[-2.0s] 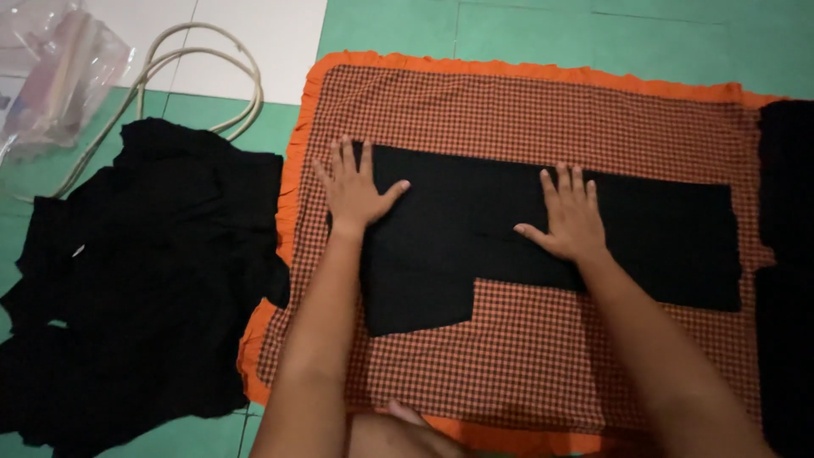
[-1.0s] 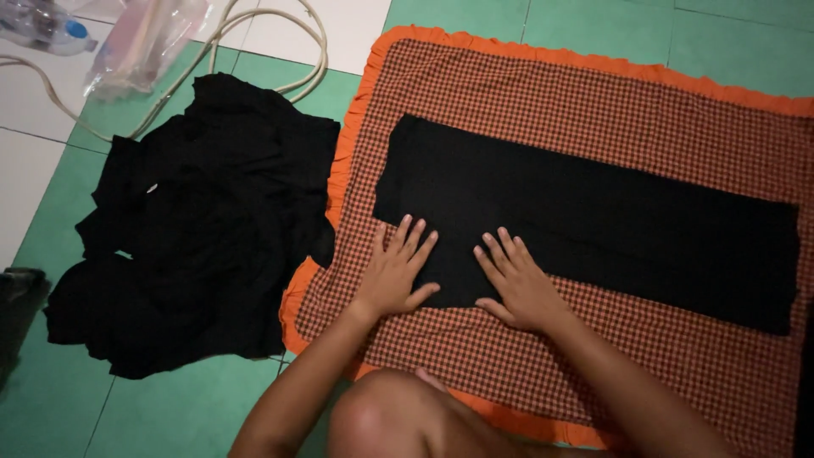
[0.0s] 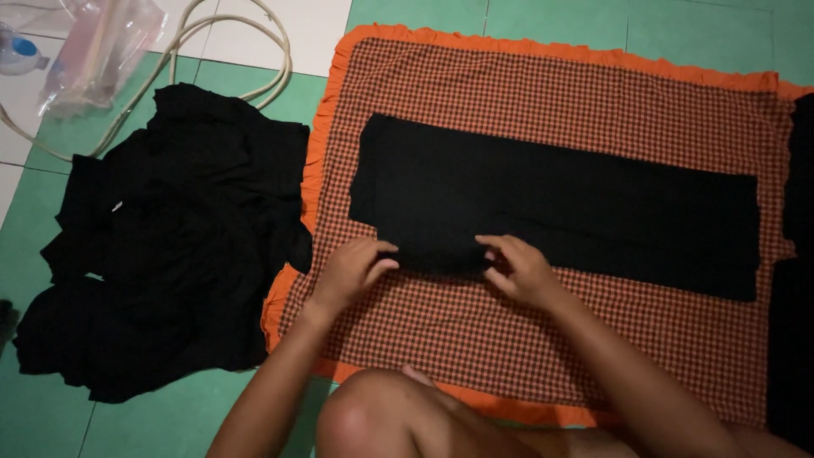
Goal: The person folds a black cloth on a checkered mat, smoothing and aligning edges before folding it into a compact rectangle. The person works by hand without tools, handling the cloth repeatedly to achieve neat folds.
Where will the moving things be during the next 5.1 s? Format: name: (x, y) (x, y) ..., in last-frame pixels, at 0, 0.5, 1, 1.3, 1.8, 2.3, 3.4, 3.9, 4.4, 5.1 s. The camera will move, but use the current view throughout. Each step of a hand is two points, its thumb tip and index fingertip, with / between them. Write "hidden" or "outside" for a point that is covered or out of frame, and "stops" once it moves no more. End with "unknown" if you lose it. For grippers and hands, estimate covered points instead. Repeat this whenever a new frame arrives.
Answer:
black shirt folded into a strip: (555, 206) (556, 206) (562, 206) (561, 207) (560, 204) (560, 204) (564, 204) (563, 205) (588, 207) (616, 208)
left hand: (396, 261)/(393, 252) (385, 198)/(383, 191) (398, 130)/(390, 128) (402, 134)/(389, 131) (437, 181)/(416, 139) (439, 183)/(423, 142) (524, 224)/(525, 219) (703, 239)/(723, 204) (716, 256)/(727, 214) (701, 249)/(715, 198)
right hand: (487, 269)/(482, 246) (491, 211)/(488, 189) (480, 172)/(476, 153) (477, 175)/(474, 155) (453, 210)/(468, 161) (653, 235)/(669, 202) (738, 259)/(734, 261) (732, 247)/(759, 239) (749, 243)/(773, 230) (747, 237)/(757, 196)

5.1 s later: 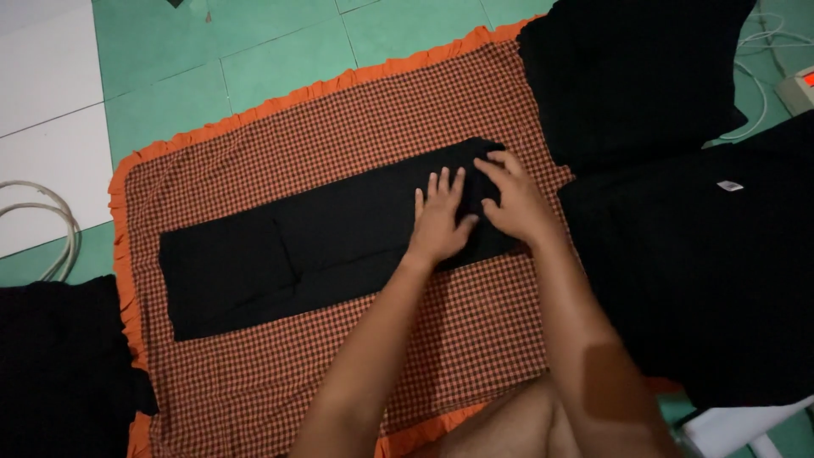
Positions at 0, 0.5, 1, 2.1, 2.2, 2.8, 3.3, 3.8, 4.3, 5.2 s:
black shirt folded into a strip: (346, 239) (329, 243) (334, 243) (330, 241) stops
left hand: (476, 219)/(463, 170) (447, 163)/(433, 161) (456, 187)/(437, 157) (436, 161)/(424, 161) (434, 164)/(420, 163) (472, 231)/(448, 168) (470, 251)/(452, 203) (456, 233)/(444, 199) (433, 166)/(412, 159) (433, 155)/(419, 157)
right hand: (486, 200)/(474, 161) (442, 234)/(435, 206) (480, 232)/(477, 221) (467, 263)/(468, 252) (468, 264)/(468, 255) (475, 236)/(468, 188) (468, 226)/(466, 174) (468, 219)/(472, 175) (439, 249)/(456, 229) (442, 226)/(453, 213)

